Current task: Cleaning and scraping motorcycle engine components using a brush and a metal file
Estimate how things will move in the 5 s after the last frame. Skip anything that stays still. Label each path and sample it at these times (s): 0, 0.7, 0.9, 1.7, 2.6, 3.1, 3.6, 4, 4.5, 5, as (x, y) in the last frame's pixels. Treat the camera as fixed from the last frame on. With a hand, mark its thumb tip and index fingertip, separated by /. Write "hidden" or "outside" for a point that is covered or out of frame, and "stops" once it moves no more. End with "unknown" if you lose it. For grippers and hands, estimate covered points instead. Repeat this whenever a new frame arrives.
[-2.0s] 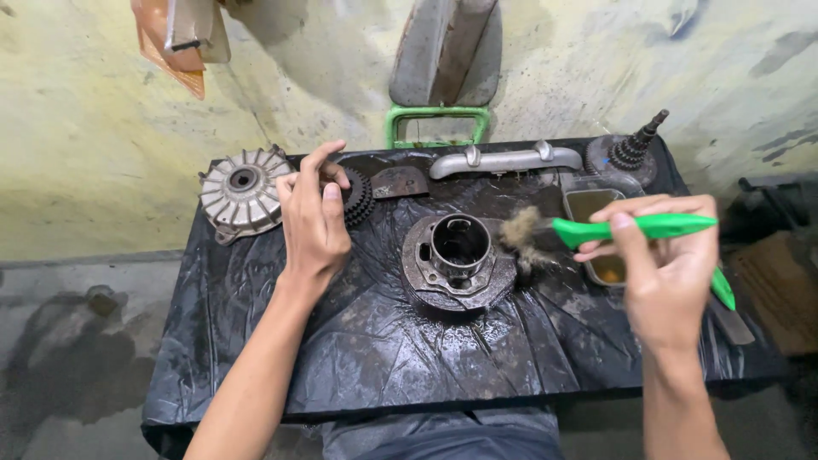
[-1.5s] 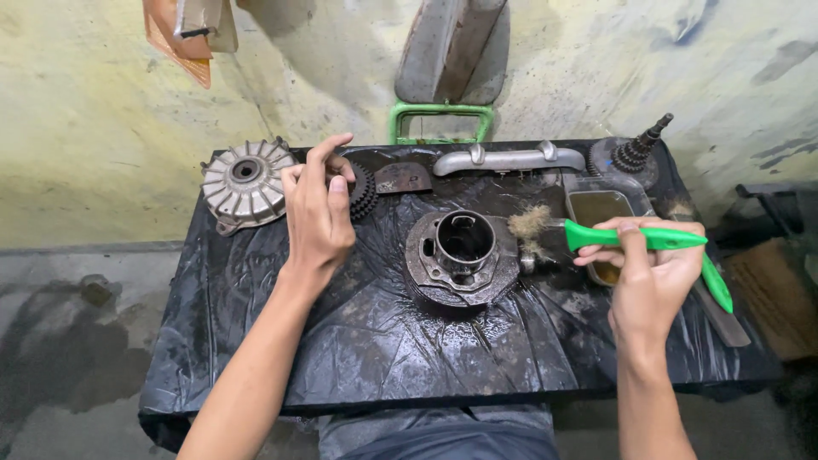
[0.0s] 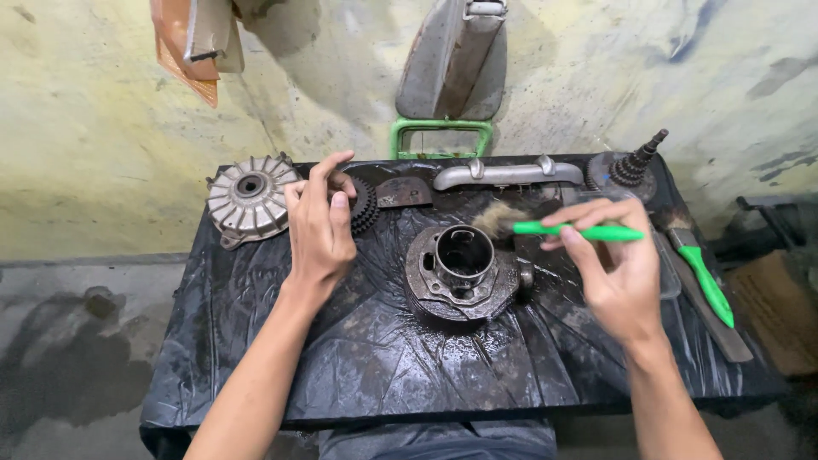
green-handled paintbrush with bushy bristles: (557, 229) (548, 236) (567, 253) (498, 358) (578, 264) (431, 358) (500, 379) (470, 344) (436, 276) (426, 260)
right hand: (566, 228)/(581, 227) (555, 241)/(573, 248) (577, 262)/(594, 268) (506, 379)/(521, 389) (588, 262)/(611, 273) (429, 392)/(431, 383) (511, 397)/(533, 412) (475, 375)/(489, 373) (454, 303)/(450, 306) (438, 286)/(434, 283)

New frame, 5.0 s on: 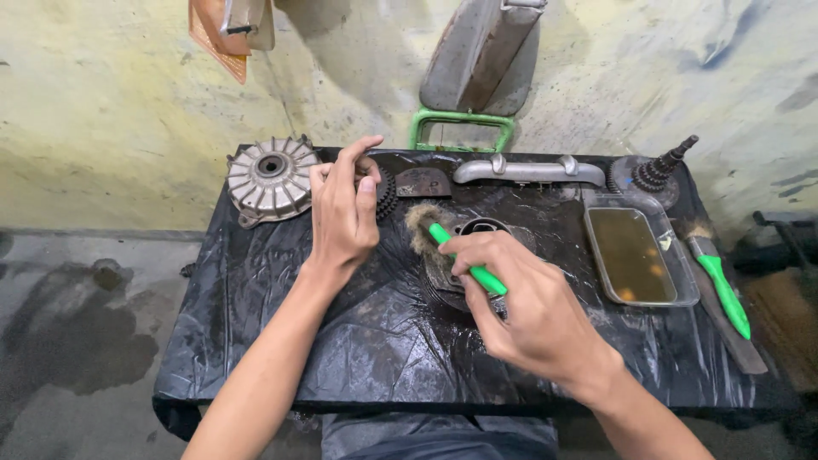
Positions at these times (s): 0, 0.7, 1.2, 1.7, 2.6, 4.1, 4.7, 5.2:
green-handled paintbrush with bushy bristles: (455, 250) (447, 249) (470, 171) (502, 166) (600, 269) (527, 365) (439, 327) (413, 265)
right hand: (465, 277)/(463, 273) (451, 247)/(441, 235) (472, 152)/(468, 134) (509, 146)/(514, 122) (633, 279)/(611, 286) (535, 424)/(538, 423) (429, 377)/(429, 370) (399, 291)/(387, 280)

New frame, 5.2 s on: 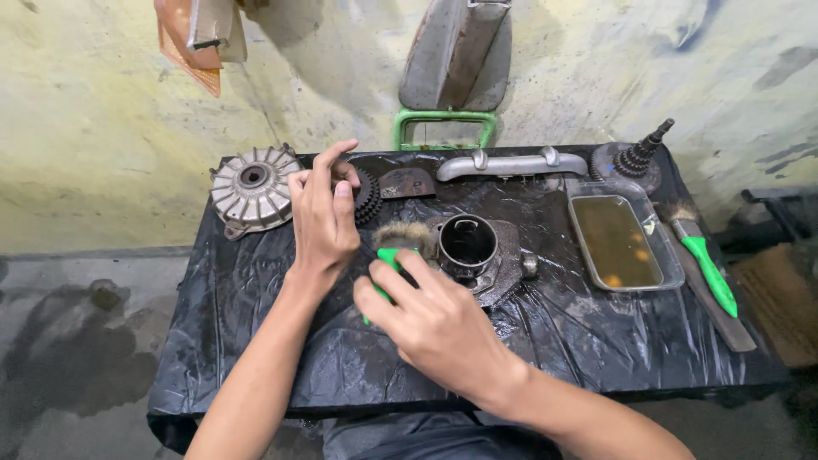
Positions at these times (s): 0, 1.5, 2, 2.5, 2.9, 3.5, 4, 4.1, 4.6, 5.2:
green-handled paintbrush with bushy bristles: (390, 267) (449, 180) (551, 185) (571, 241) (594, 283) (744, 269) (720, 259) (732, 268) stops
long flat dark file-like wire brush: (706, 287) (706, 287) (706, 287) (706, 287) (706, 287) (706, 287) (706, 287) (706, 287) (730, 294) (788, 280)
left hand: (341, 183)/(355, 144) (347, 183)/(357, 143) (366, 192)/(389, 177) (406, 214)/(419, 196) (400, 208)/(417, 191) (393, 207)/(412, 188) stops
right hand: (377, 294)/(365, 284) (455, 160)/(458, 144) (556, 189)/(555, 179) (561, 255)/(546, 250) (585, 306)/(554, 308) (740, 275)/(759, 278) (711, 300)/(708, 283) (758, 304)/(742, 292) (723, 325)/(748, 308) (789, 340)/(808, 292)

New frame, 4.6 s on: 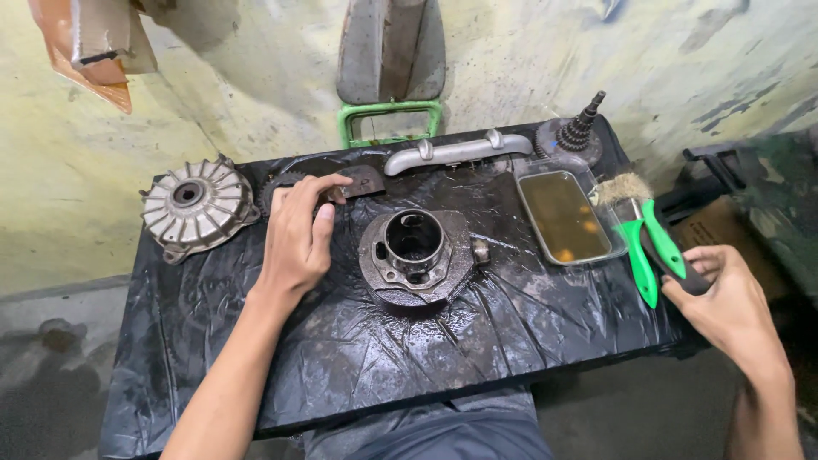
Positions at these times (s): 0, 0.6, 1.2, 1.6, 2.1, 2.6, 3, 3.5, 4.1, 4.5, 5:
long flat dark file-like wire brush: (665, 253) (713, 233) (502, 232) (495, 278) (621, 257) (815, 236) (494, 252) (460, 257) (462, 274) (468, 276) (459, 264)
left hand: (328, 206)/(349, 186) (326, 205)/(345, 183) (333, 206)/(347, 182) (435, 235)/(462, 201) (456, 268)/(489, 237) (586, 391)/(551, 288) (323, 182)/(338, 170) (329, 202)/(348, 190) (335, 208)/(357, 199) (342, 213)/(363, 205) (343, 215)/(364, 208)
right hand: (669, 281)/(690, 262) (726, 288)/(739, 240) (541, 263)/(505, 234) (550, 309)/(501, 270) (675, 277)/(563, 283) (623, 292)/(632, 220) (496, 301)/(492, 240) (493, 308)/(475, 255) (489, 326)/(478, 267) (496, 334)/(482, 273) (484, 320)/(474, 263)

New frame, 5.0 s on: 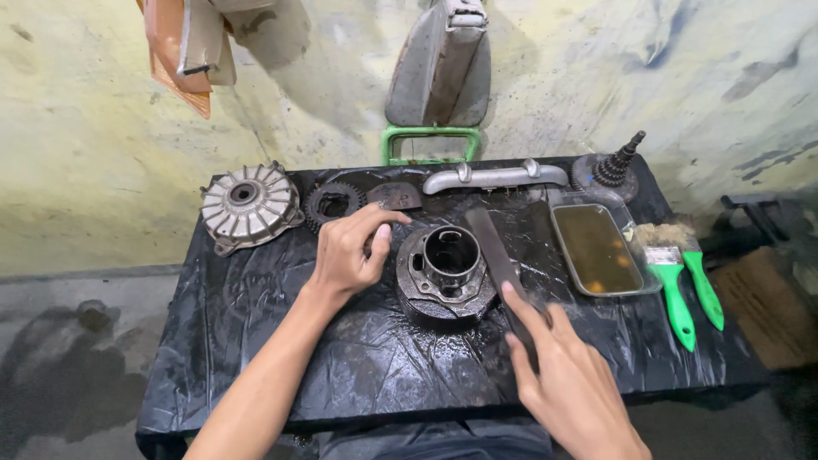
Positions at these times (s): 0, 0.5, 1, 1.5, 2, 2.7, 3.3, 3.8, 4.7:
long flat dark file-like wire brush: (505, 281) (501, 274) (514, 304) (510, 290) (498, 265) (531, 270) (437, 297) (430, 295) (437, 334)
left hand: (386, 227)/(404, 222) (386, 226)/(398, 241) (384, 227)/(399, 240) (386, 228)/(400, 241) (387, 229)/(399, 240) (369, 223)/(388, 238) (338, 213)/(372, 225) (340, 216)/(376, 222) (355, 219)/(388, 225)
right hand: (511, 341)/(505, 285) (513, 339)/(504, 281) (525, 375)/(517, 306) (520, 358)/(511, 293) (507, 326)/(499, 265) (566, 346)/(544, 282) (496, 354)/(456, 310) (494, 359)/(448, 312) (500, 392)/(448, 351)

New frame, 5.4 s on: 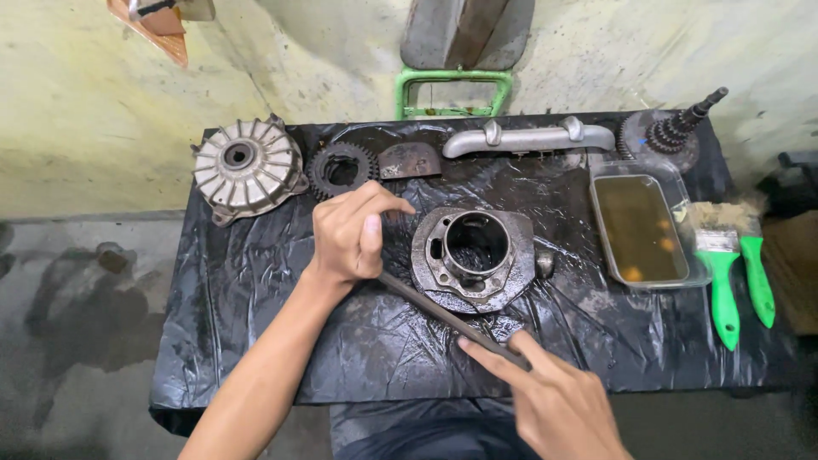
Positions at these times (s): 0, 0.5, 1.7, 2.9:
left hand: (373, 218)/(408, 213) (357, 220)/(394, 206) (350, 208)/(389, 201) (357, 214)/(393, 207)
right hand: (524, 381)/(469, 341) (506, 367)/(446, 324) (505, 372)/(449, 331) (511, 366)/(452, 332)

